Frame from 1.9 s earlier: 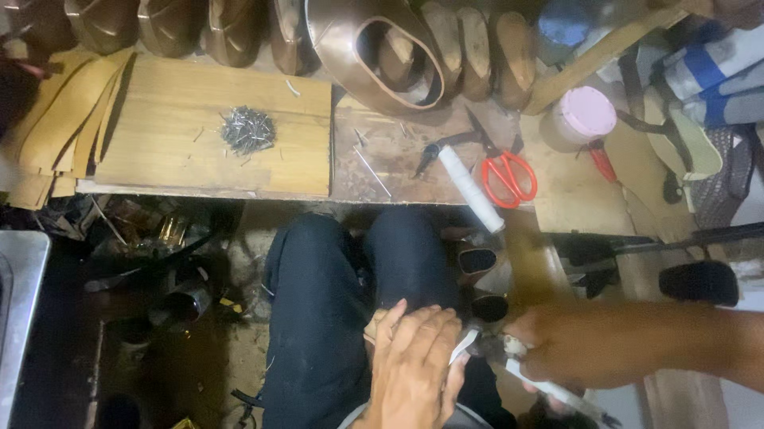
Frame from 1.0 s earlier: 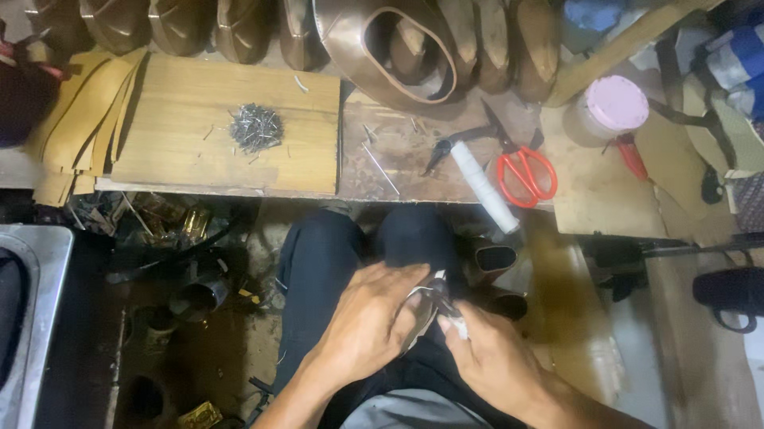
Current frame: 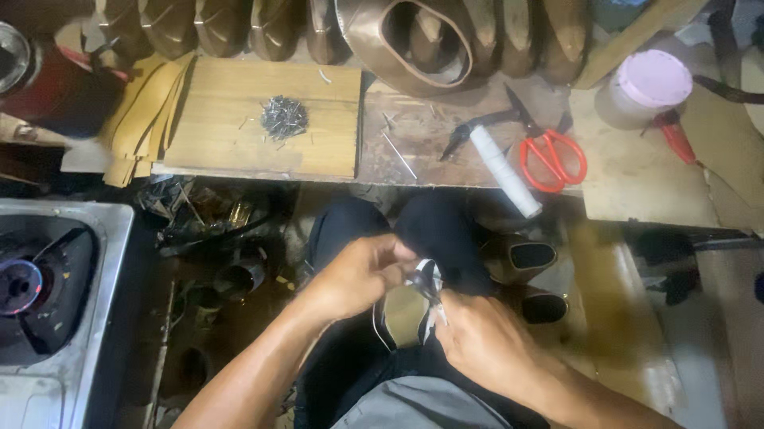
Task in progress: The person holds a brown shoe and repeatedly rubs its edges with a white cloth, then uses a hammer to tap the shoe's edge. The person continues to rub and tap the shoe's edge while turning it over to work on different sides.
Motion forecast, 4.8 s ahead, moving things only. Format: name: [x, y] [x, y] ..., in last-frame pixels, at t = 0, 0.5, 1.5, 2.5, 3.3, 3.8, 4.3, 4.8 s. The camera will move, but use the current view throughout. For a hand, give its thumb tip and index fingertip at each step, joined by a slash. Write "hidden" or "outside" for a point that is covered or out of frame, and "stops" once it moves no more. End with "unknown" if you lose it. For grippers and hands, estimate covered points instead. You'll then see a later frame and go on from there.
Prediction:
brown shoe on a wooden last: [405, 310] [401, 323] [391, 289] [384, 293] [393, 344] [395, 349] [396, 346] [362, 309]
white-handled lasting pliers with hammer head: [434, 302] [435, 308] [448, 343] hidden [445, 377] stops
left hand: [406, 272]/[414, 263] [389, 295]/[400, 263] [384, 275]/[379, 245] [353, 285]/[358, 263] [366, 349]/[377, 322] [358, 344]/[360, 349] [359, 343]/[410, 327] [317, 288]/[369, 274]
right hand: [437, 316]/[446, 313] [431, 317]/[429, 323] [454, 341]/[460, 330] [421, 338]/[433, 304] [428, 338]/[426, 328] [437, 341]/[443, 340] [427, 337]/[421, 334] [426, 364]/[428, 345]

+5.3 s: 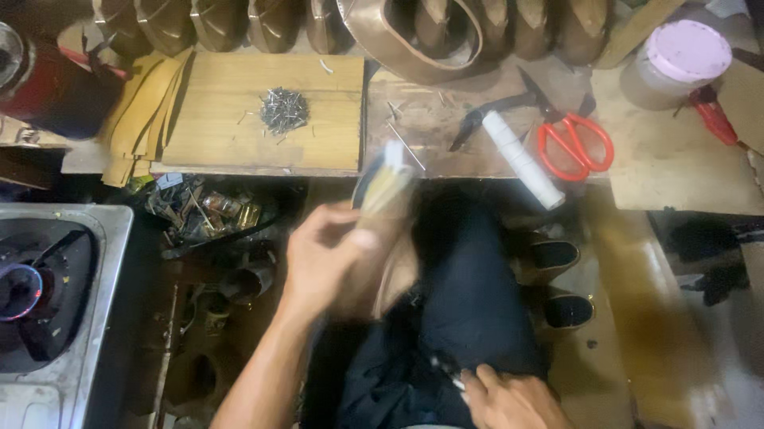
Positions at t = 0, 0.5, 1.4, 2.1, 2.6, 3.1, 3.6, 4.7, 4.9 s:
brown shoe on a wooden last: [382, 236] [397, 254] [363, 266] [378, 279] [369, 266] [383, 278] [386, 264] [396, 241] [398, 238]
white-handled lasting pliers with hammer head: [456, 379] [485, 310] [421, 249] [456, 278] [436, 260] [463, 276] [494, 256] [489, 235] [483, 224]
left hand: [376, 236]/[360, 214] [437, 279]/[426, 248] [416, 270]/[403, 244] [430, 288]/[423, 264] [418, 270]/[408, 246] [428, 283]/[423, 263] [431, 279]/[417, 256] [433, 259]/[420, 240] [440, 257]/[425, 236]
right hand: [468, 398]/[468, 365] [493, 347]/[482, 314] [430, 252]/[426, 239] [458, 286]/[458, 282] [436, 259]/[442, 270] [467, 286]/[470, 280] [483, 267]/[479, 273] [469, 251]/[469, 250] [467, 243]/[466, 247]

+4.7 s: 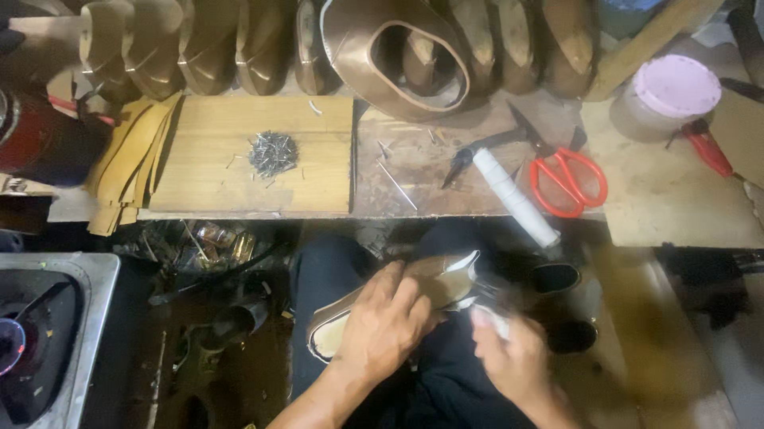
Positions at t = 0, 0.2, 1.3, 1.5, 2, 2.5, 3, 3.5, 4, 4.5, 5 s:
brown shoe on a wooden last: [394, 304] [396, 303] [399, 303] [402, 314] [411, 336] [398, 309] [403, 312] [406, 313] [400, 311] [451, 379] [403, 296]
white-handled lasting pliers with hammer head: [491, 312] [483, 299] [430, 384] [401, 393] [409, 426] [378, 385] [392, 376] outside [407, 372] [506, 318] [450, 342]
left hand: [433, 322]/[419, 302] [440, 323]/[423, 301] [348, 360]/[338, 326] [354, 376]/[347, 343] [367, 416]/[363, 390] [346, 364]/[344, 329] [356, 359]/[357, 329] [358, 367]/[359, 324] [353, 376]/[347, 318] [344, 397]/[362, 348] [352, 256]/[369, 233]
right hand: [471, 310]/[470, 307] [469, 301]/[467, 303] [426, 387]/[418, 387] [401, 406]/[388, 388] outside/[400, 406] [359, 373]/[373, 375] [396, 390]/[407, 389] [404, 423]/[402, 405] [390, 370]/[403, 367] [515, 390]/[530, 336] [433, 354]/[447, 315]

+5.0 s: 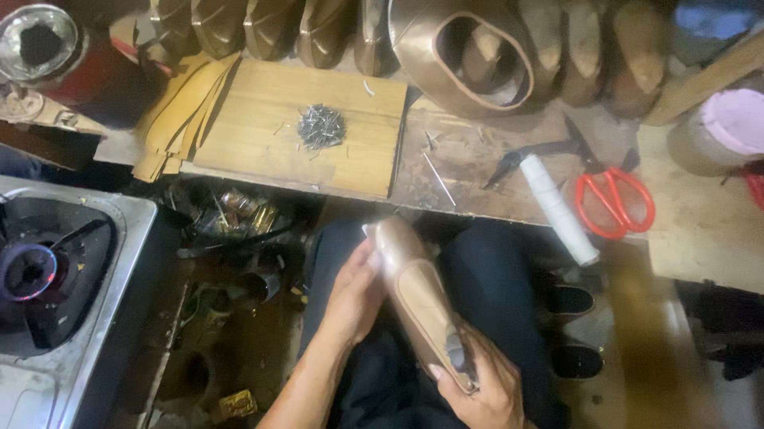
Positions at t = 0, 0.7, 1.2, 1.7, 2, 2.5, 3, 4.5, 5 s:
white-handled lasting pliers with hammer head: [460, 357] [449, 347] [446, 350] [447, 349] [445, 350] stops
left hand: [373, 250]/[392, 229] [389, 256]/[388, 226] [389, 262]/[384, 227] [388, 261]/[383, 228] [387, 260]/[383, 228] [388, 262]/[383, 229] stops
right hand: [439, 366]/[461, 329] [428, 350]/[452, 311] [426, 358]/[450, 316] [422, 357]/[449, 317] stops

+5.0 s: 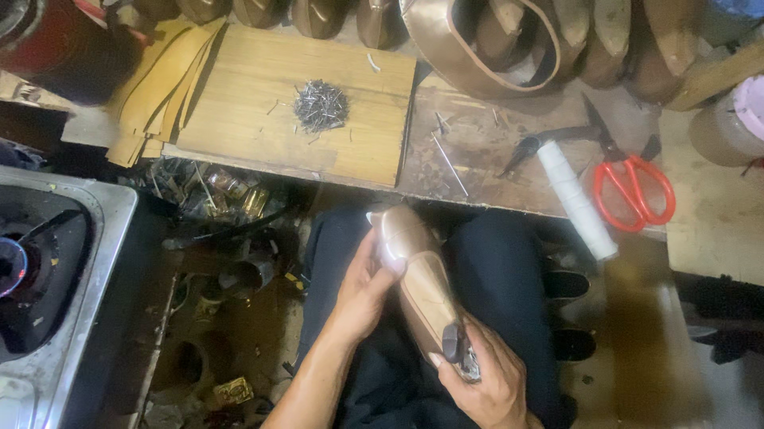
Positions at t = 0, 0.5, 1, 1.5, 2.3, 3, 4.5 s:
brown shoe on a wooden last: [423, 287] [426, 291] [439, 311] [446, 345] [449, 348] [457, 367] [499, 359]
white-handled lasting pliers with hammer head: [460, 350] [463, 352] [478, 366] [499, 384] [511, 379] [518, 381] [548, 351]
left hand: [402, 262]/[390, 221] [406, 268]/[391, 223] [411, 272]/[402, 230] [458, 354]/[389, 269] [421, 331]/[365, 270] [454, 330]/[438, 286] [519, 323]/[511, 286]
right hand: [441, 353]/[464, 316] [444, 358]/[468, 317] [456, 377]/[483, 336] [462, 401]/[489, 353] [479, 399]/[496, 354] [512, 396]/[505, 355] [540, 364]/[530, 355]

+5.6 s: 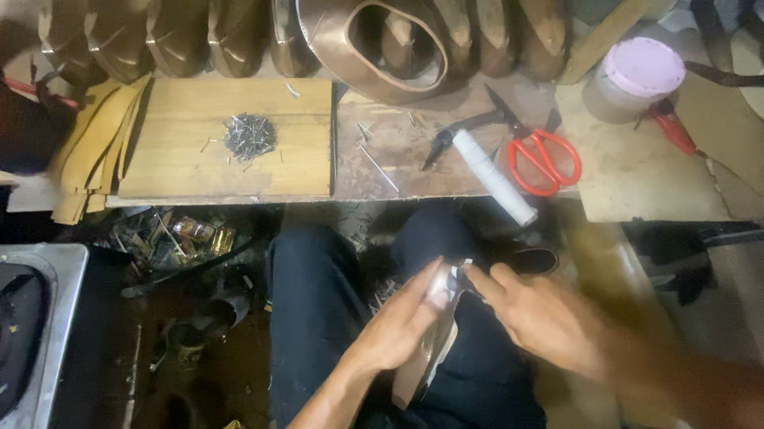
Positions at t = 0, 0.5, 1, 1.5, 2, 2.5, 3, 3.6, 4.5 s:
brown shoe on a wooden last: [432, 334] [440, 337] [432, 332] [435, 337] [438, 334] [443, 337] [443, 342] [445, 344] [432, 353]
white-handled lasting pliers with hammer head: [474, 286] [484, 291] [472, 297] [472, 307] [477, 299] [487, 305] [493, 309] [495, 316] [463, 327]
left hand: [437, 296]/[434, 260] [450, 302]/[446, 265] [439, 283]/[437, 259] [437, 286]/[436, 255] [443, 283]/[443, 253] [454, 298]/[449, 263] [458, 304]/[454, 270] [461, 312]/[458, 271] [437, 311]/[442, 272]
right hand: [506, 313]/[470, 265] [520, 318]/[483, 272] [477, 317]/[460, 267] [471, 320]/[467, 276] [486, 315]/[479, 278] [497, 323]/[493, 297] [490, 326]/[486, 302] [490, 335]/[487, 308] [465, 343]/[468, 316]

